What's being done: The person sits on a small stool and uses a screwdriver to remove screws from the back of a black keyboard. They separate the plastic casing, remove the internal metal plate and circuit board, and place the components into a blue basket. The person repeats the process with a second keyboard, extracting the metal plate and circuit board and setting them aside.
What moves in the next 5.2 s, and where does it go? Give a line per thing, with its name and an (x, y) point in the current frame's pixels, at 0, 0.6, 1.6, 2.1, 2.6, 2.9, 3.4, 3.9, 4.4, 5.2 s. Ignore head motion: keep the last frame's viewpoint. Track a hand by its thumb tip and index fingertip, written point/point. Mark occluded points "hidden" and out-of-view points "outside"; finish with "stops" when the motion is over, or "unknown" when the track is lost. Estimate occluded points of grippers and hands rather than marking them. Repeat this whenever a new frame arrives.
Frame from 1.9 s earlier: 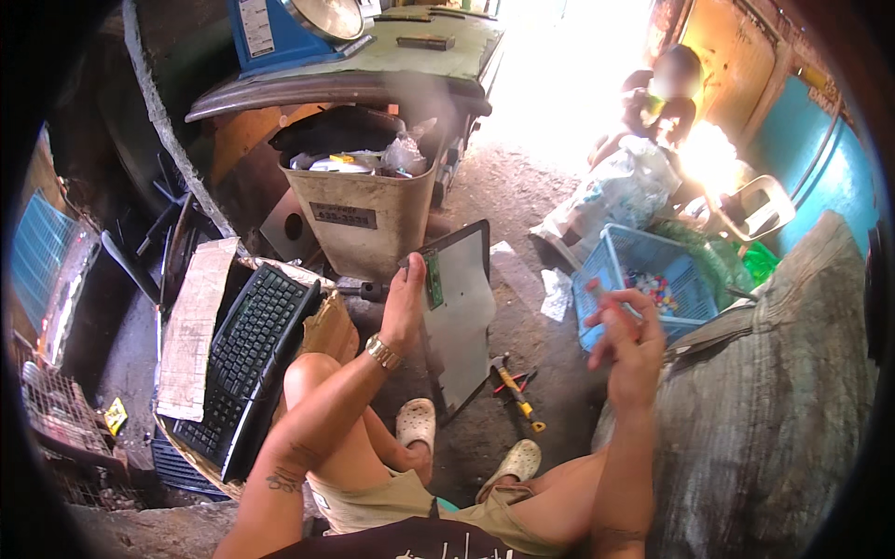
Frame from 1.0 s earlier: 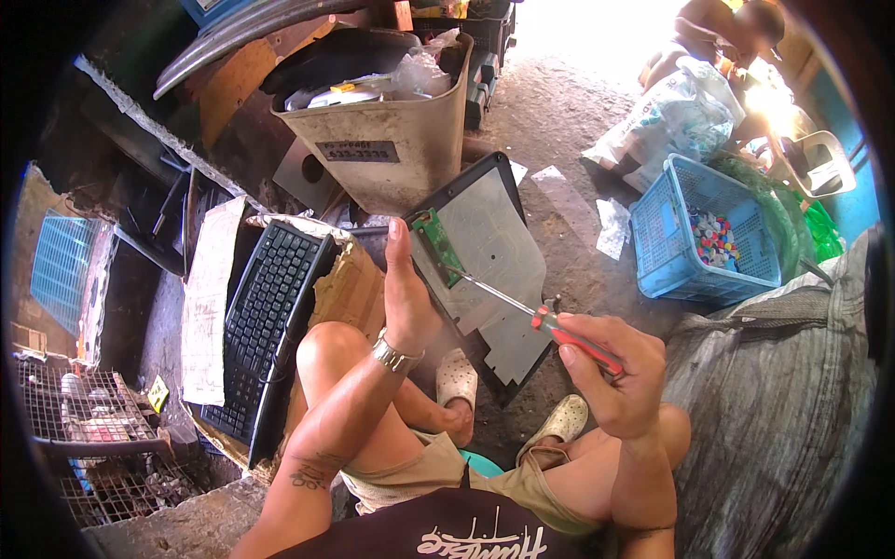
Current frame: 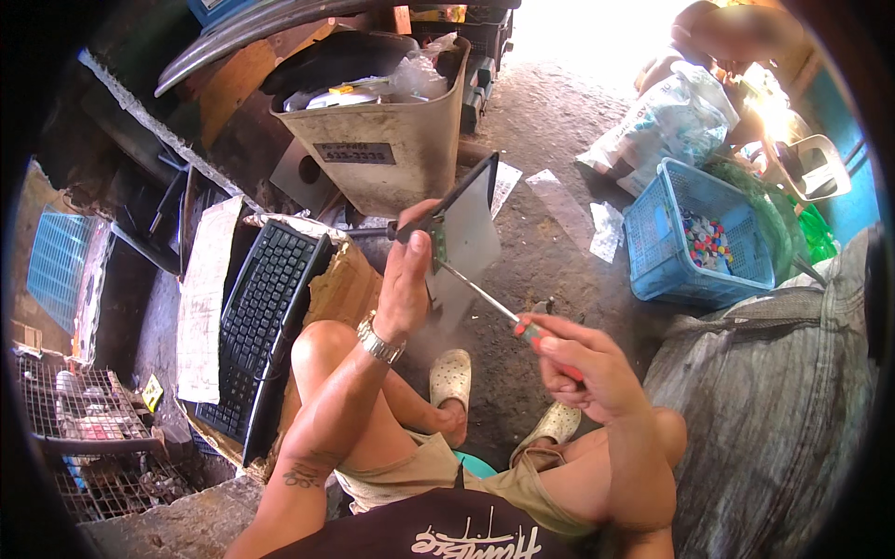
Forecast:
black plastic keyboard back casing: (461, 249) (476, 276) (471, 265) (477, 271) (478, 272) (478, 272) (480, 278) (490, 283) (494, 288) (482, 282)
red-handled screwdriver: (522, 327) (530, 329) (541, 302) (550, 299) (546, 301) (547, 304) (555, 296) (565, 304) (551, 311) (553, 322)
small green circuit board: (436, 245) (454, 248) (448, 251) (454, 252) (454, 255) (453, 255) (457, 257) stops
translucent keyboard membrane with printed traces: (467, 252) (480, 280) (478, 272) (485, 278) (486, 280) (486, 280) (488, 285) (496, 290) (499, 294) (489, 289)
left hand: (416, 227)/(438, 211) (431, 224)/(457, 248) (426, 223)/(448, 259) (423, 230)/(454, 252) (426, 231)/(453, 260) (425, 230)/(450, 263) (426, 233)/(449, 264) (421, 236)/(457, 256) (433, 239)/(462, 265) (477, 274)/(475, 262)
right hand: (546, 340)/(520, 327) (547, 342)/(546, 305) (588, 310)/(587, 282) (590, 315)/(598, 282) (585, 330)/(596, 278) (577, 330)/(594, 276) (599, 308)/(605, 266) (581, 336)/(589, 308) (566, 339)/(571, 312) (571, 335)/(558, 324)

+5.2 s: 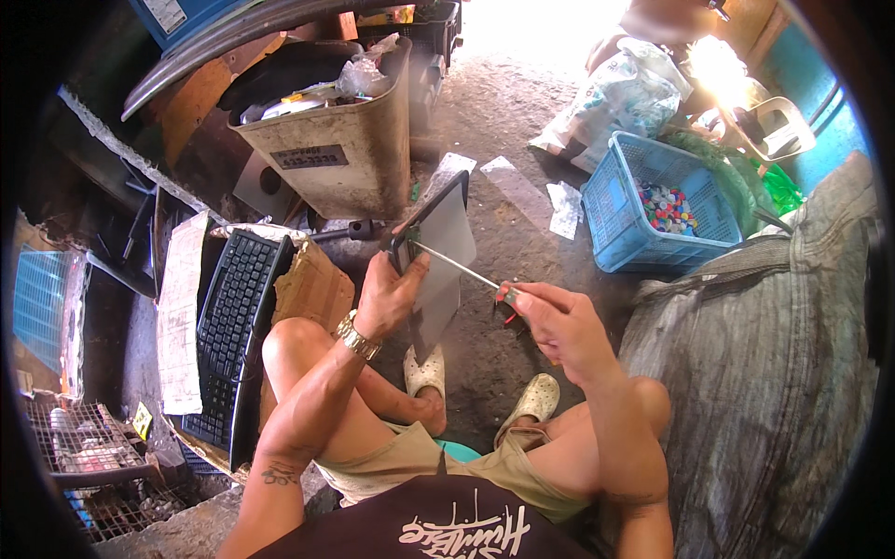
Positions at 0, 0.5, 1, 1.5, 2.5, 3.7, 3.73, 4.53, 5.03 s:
black plastic keyboard back casing: (435, 263) (447, 276) (443, 277) (448, 278) (445, 275) (457, 279) (457, 279) (478, 276) (469, 282)
red-handled screwdriver: (503, 289) (506, 270) (506, 268) (509, 267) (524, 262) (526, 297) (526, 297) (500, 312) (515, 306)
small green circuit board: (411, 245) (421, 246) (419, 245) (424, 246) (430, 248) hidden hidden hidden hidden
translucent keyboard membrane with printed traces: (442, 268) (453, 282) (450, 285) (455, 284) (452, 280) (469, 287) (468, 287) (489, 270) (478, 289)
left hand: (429, 255)/(426, 244) (436, 258)/(430, 264) (431, 257)/(429, 263) (437, 257)/(437, 264) (443, 258)/(436, 271) (461, 287)/(461, 238) (462, 287)/(461, 237) (473, 306)/(481, 250) (480, 299)/(473, 243)
right hand: (522, 298)/(510, 291) (539, 287)/(557, 251) (545, 278)/(547, 245) (551, 285)/(555, 240) (562, 274)/(565, 233) (512, 319)/(511, 291) (511, 319)/(511, 292) (483, 295)/(486, 283) (489, 298)/(493, 275)

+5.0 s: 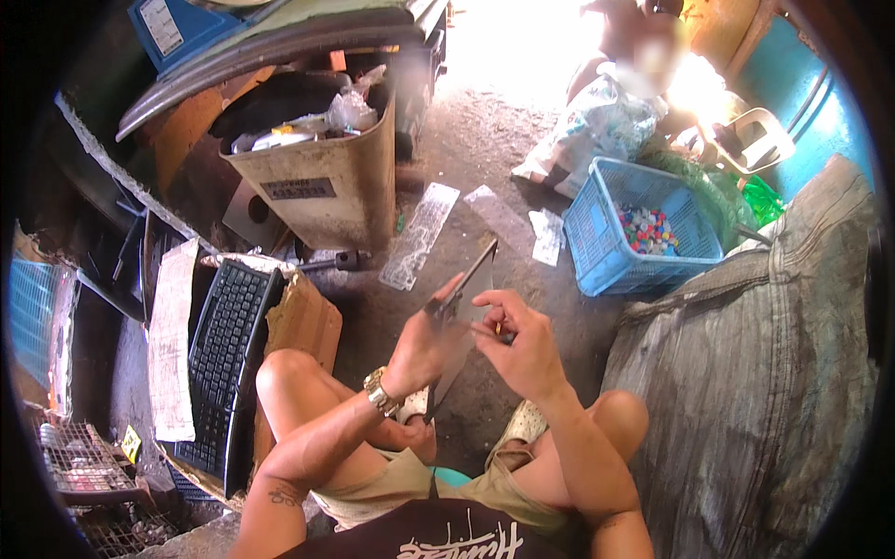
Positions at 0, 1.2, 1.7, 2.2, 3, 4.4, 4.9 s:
black plastic keyboard back casing: (456, 314) (453, 315) (428, 300) (439, 316) (413, 302) (472, 371) (482, 341)
red-handled screwdriver: (501, 337) (526, 330) (532, 320) (558, 312) (557, 352) (509, 228) (427, 265)
small green circuit board: hidden (492, 298) (509, 298) (533, 288) (543, 347) (513, 191) (432, 232)
translucent keyboard membrane with printed traces: (464, 321) (462, 324) (452, 326) (445, 328) (422, 306) hidden hidden
left hand: (466, 331)/(459, 276) (459, 318)/(462, 286) (434, 279)/(431, 241) (457, 322)/(438, 255) (389, 275)/(376, 243) (486, 360)/(509, 327) (497, 363)/(499, 333)
right hand: (475, 330)/(479, 308) (508, 308)/(510, 302) (514, 312)/(514, 307) (534, 300)/(533, 300) (550, 350)/(553, 345) (493, 194)/(492, 187) (409, 235)/(408, 227)

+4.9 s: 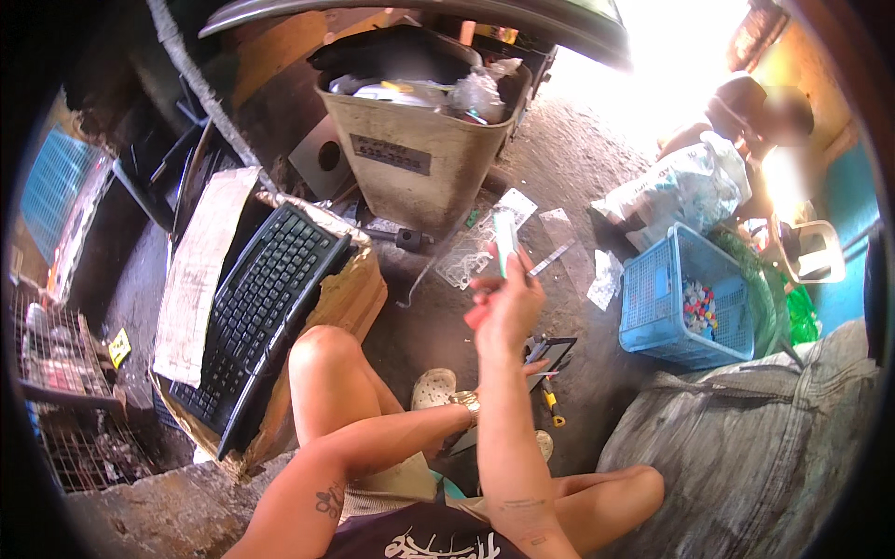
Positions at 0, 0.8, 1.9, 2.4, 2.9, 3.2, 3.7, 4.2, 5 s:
black plastic keyboard back casing: (529, 370) (485, 374) (480, 374) (482, 373) (487, 375) (494, 380) stops
red-handled screwdriver: (515, 285) (496, 388) (497, 392) (514, 408) (517, 408) (539, 421) (612, 396) (576, 367) (595, 382)
small green circuit board: (505, 240) (333, 237) (333, 237) (333, 237) hidden hidden hidden hidden hidden
translucent keyboard membrane with printed traces: hidden (484, 373) (480, 372) (482, 373) (490, 391) (555, 390) (564, 383) (540, 393) (557, 388)
left hand: (531, 393)/(542, 364) (487, 307)/(480, 277) (464, 327)/(453, 300) (481, 333)/(474, 305) (506, 337)/(503, 339) (539, 372)/(542, 371) (534, 331)/(514, 296) (561, 393)/(559, 368) (546, 371)/(549, 360)
right hand: (509, 251)/(505, 239) (490, 389)/(496, 382) (495, 392)/(501, 387) (508, 408)/(514, 401) (507, 404)/(518, 397) (539, 393)/(537, 384) (591, 364)/(597, 372) (547, 361)/(551, 366) (565, 375)/(573, 373)

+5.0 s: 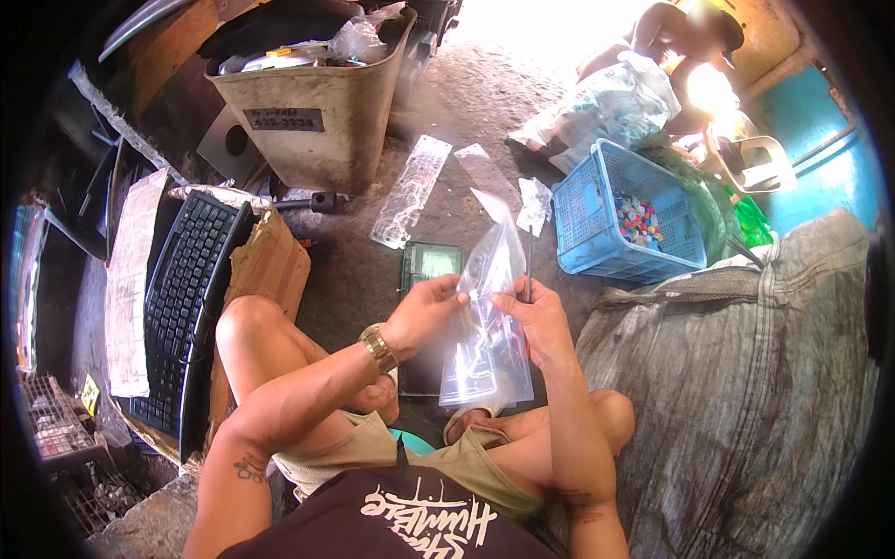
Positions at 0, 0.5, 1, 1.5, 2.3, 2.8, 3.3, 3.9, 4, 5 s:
red-handled screwdriver: (527, 300) (522, 298) (609, 293) (504, 291) (612, 310) (489, 318) (522, 333) (487, 371) (499, 346) (447, 336)
translucent keyboard membrane with printed traces: (488, 314) (485, 298) (550, 289) (470, 329) (575, 328) (465, 258) (484, 312) (452, 365) (467, 337) (408, 196)
clear plastic spacer sheet: hidden hidden hidden (523, 286) (400, 287) (405, 321) (405, 321) (405, 321) (405, 321) (421, 300)
left hand: (471, 298)/(474, 288) (458, 276)/(461, 287) (409, 240)/(414, 232) (475, 280)/(466, 284) (430, 293)/(417, 293) (458, 319)/(474, 246) (475, 321)/(454, 288) (435, 368)/(427, 366) (441, 336)/(431, 334) (394, 217)/(372, 201)
right hand: (492, 298)/(502, 296) (493, 298)/(495, 296) (574, 284)/(574, 282) (470, 299)/(487, 304) (585, 308)/(594, 289) (471, 278)/(467, 276) (510, 301)/(507, 294) (478, 354)/(479, 357) (491, 329)/(493, 330) (424, 342)/(446, 322)

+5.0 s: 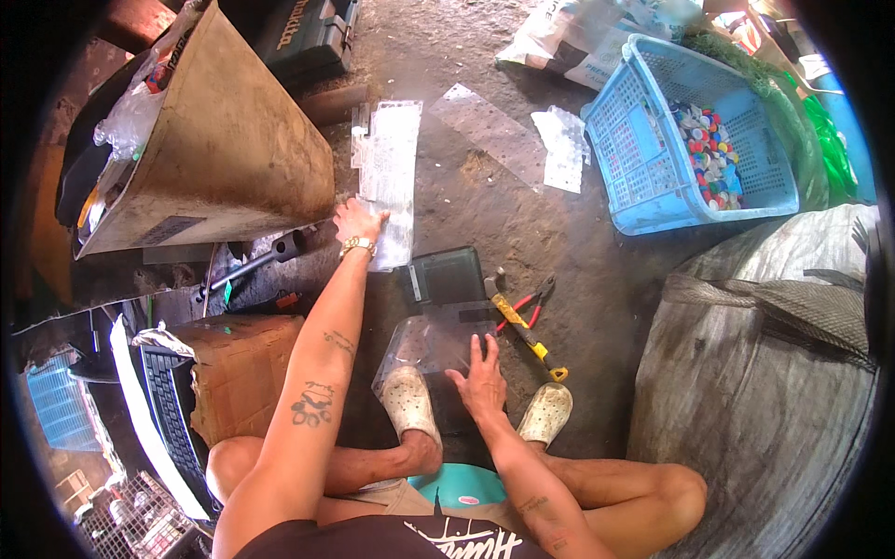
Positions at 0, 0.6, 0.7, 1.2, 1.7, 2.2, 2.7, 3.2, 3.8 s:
black plastic keyboard back casing: (450, 335) (450, 335) (450, 335) (450, 335) (451, 336) (454, 396) (495, 415) (501, 415) hidden
red-handled screwdriver: (484, 356) (514, 285) (556, 228) (541, 300) (519, 352) (552, 404) (519, 419) (524, 414) outside
translucent keyboard membrane with printed traces: (389, 189) (361, 208) (358, 214) stops
clear plastic spacer sheet: (431, 347) (468, 270) (490, 175) (513, 134) stops
left hand: (385, 216)/(354, 205) (356, 237)/(321, 222) (349, 244)/(312, 225) (378, 266)/(358, 251) (402, 311)/(380, 295) (343, 338)/(331, 315) (287, 248)/(281, 241) (472, 225)/(438, 157) outside
right hand: (458, 370)/(480, 339) (510, 271)/(514, 268) (542, 219)/(552, 218) (529, 295)/(535, 299) (503, 356)/(509, 350) (526, 412)/(530, 393) (516, 431)/(521, 414) (522, 424)/(525, 413) outside

